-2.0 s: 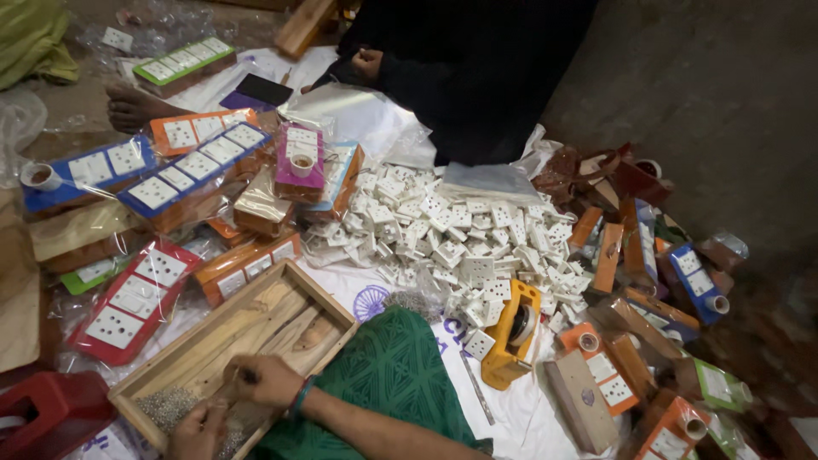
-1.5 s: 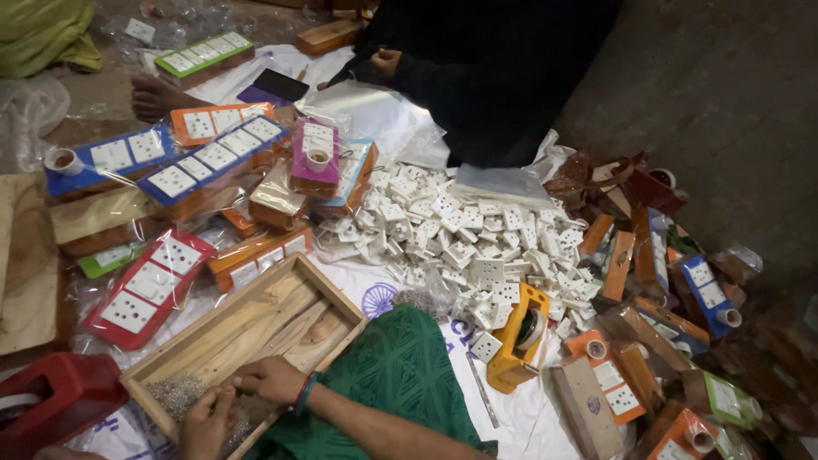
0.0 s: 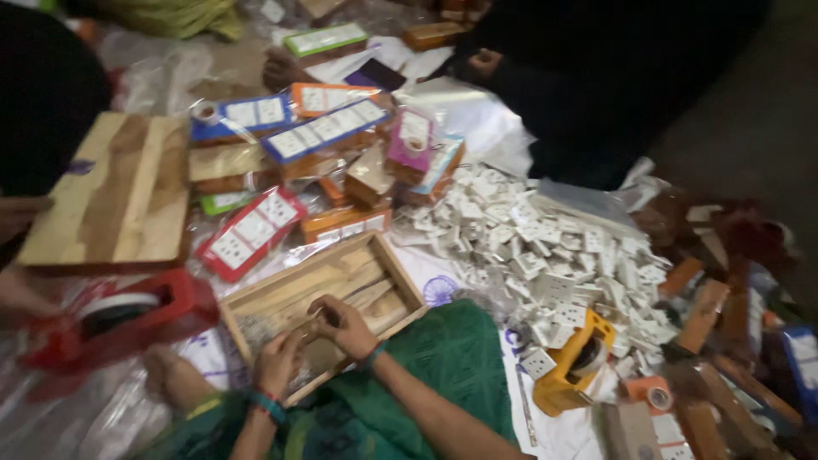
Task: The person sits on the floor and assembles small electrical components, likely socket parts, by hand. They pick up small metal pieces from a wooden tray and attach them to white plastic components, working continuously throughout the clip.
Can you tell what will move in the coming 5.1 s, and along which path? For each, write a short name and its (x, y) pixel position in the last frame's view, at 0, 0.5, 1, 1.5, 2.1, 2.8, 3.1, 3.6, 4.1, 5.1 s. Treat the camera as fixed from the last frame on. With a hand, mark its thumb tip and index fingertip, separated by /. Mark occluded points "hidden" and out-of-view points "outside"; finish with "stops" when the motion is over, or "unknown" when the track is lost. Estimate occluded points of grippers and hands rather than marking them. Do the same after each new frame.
right hand: (311, 329)/(311, 317) (317, 318)/(316, 319) (302, 347)/(297, 339) (309, 327)/(315, 325) (307, 330)/(298, 323) (319, 340)/(310, 329) (323, 339)/(312, 331) (323, 334)/(314, 325) (327, 314)/(325, 312) (307, 329)/(312, 325)

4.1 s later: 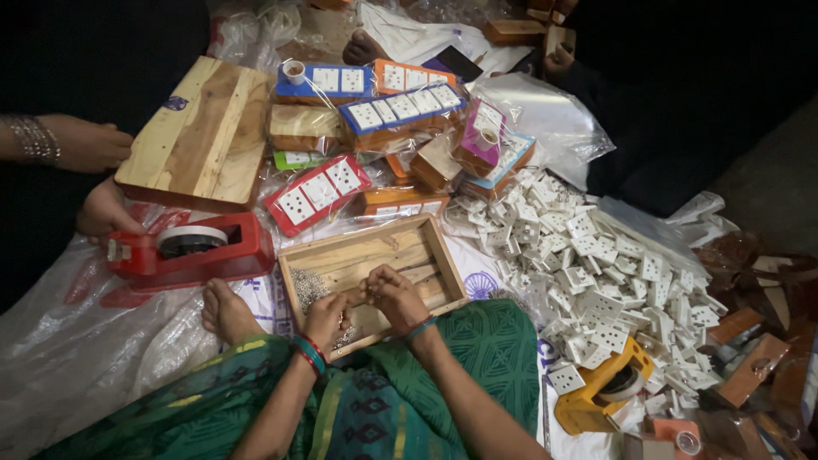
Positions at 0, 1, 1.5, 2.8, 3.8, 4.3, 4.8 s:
right hand: (376, 288)/(375, 286) (355, 298)/(360, 295) (354, 298)/(348, 296) (370, 302)/(365, 293) (370, 285)/(367, 285) (352, 312)/(349, 302) (364, 293)/(361, 291)

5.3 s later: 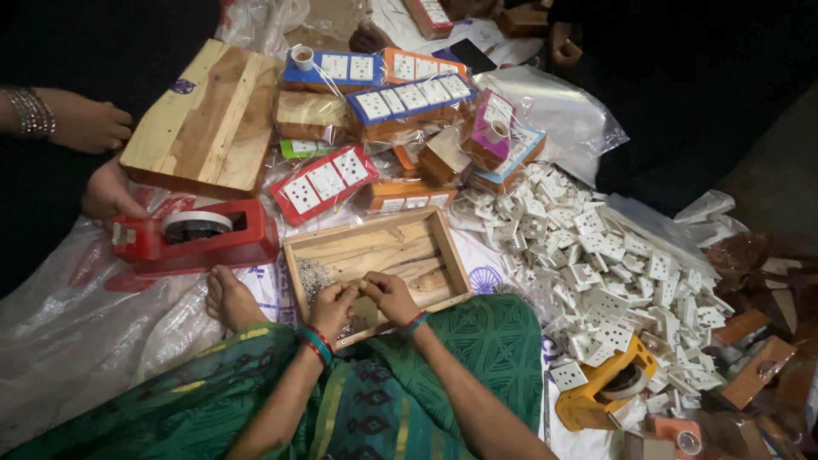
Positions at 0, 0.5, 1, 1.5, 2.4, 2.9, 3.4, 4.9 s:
right hand: (362, 285)/(365, 294) (361, 294)/(367, 290) (359, 295)/(361, 290) (369, 300)/(360, 289) (368, 305)/(359, 292) (373, 277)/(373, 279) (349, 311)/(348, 302) (365, 298)/(361, 289)

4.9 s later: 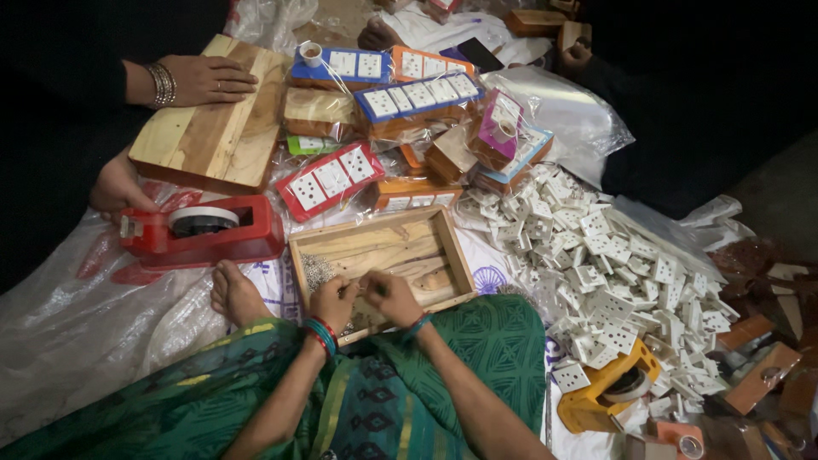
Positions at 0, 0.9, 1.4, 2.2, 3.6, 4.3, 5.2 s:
handful of small metal screws: (348, 295) (346, 297) (351, 304) (357, 304) (375, 300) hidden hidden
left hand: (357, 283)/(351, 284) (355, 283)/(351, 288) (346, 277)/(357, 287) (354, 281)/(363, 293) (378, 289)/(379, 296) (376, 289)/(375, 291) (353, 282)/(368, 293)
right hand: (370, 296)/(367, 287) (378, 276)/(379, 275) (391, 271)/(385, 270) (365, 287)/(369, 286) (386, 299)/(386, 289) (396, 282)/(394, 278) (373, 302)/(366, 297)

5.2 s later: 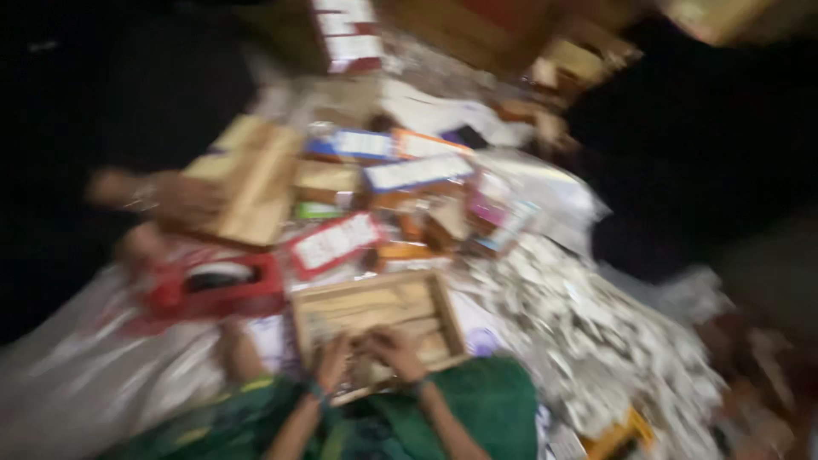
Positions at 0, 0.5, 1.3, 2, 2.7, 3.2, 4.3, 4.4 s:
left hand: (347, 327)/(361, 339) (337, 329)/(345, 344) (340, 334)/(344, 338) (338, 339)/(336, 341) (330, 331)/(336, 342) (329, 331)/(335, 343) (354, 335)/(358, 347) (351, 335)/(354, 344)
right hand: (367, 346)/(361, 342) (349, 346)/(351, 339) (350, 350)/(349, 340) (355, 350)/(351, 337) (350, 332)/(350, 331) (344, 359)/(341, 346) (360, 334)/(360, 333) (358, 336)/(359, 333)

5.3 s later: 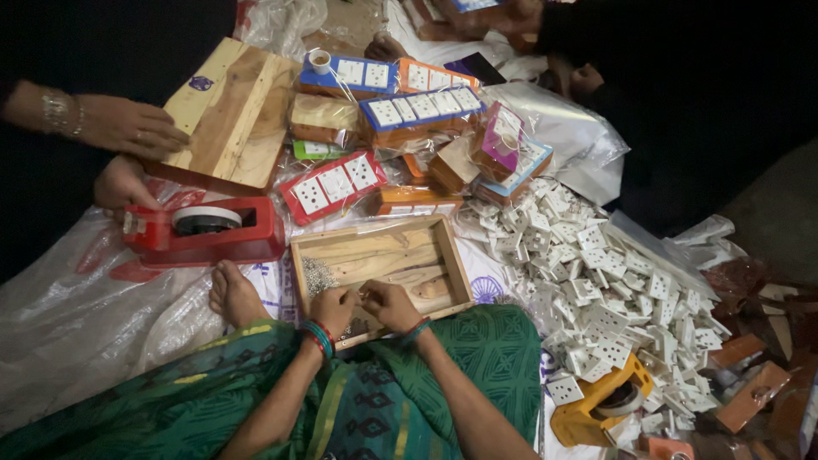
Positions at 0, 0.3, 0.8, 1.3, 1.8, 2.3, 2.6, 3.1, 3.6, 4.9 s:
handful of small metal screws: (353, 307) (351, 306) (354, 310) (355, 309) (356, 302) (352, 301) (351, 301) (347, 310) (340, 316) (334, 299)
left hand: (355, 290)/(358, 296) (355, 287)/(358, 299) (349, 283)/(357, 294) (354, 286)/(366, 292) (367, 295)/(363, 291) (360, 287)/(363, 293) (360, 289)/(356, 292) (354, 295)/(349, 301) (347, 297)/(351, 307) (347, 292)/(342, 295)
right hand: (370, 301)/(366, 292) (366, 295)/(367, 292) (356, 313)/(355, 298) (365, 286)/(366, 292) (368, 282)/(373, 297) (369, 284)/(370, 288) (369, 294)/(372, 292) (368, 299)/(370, 294) (367, 301)/(368, 297) (369, 294)/(368, 286)

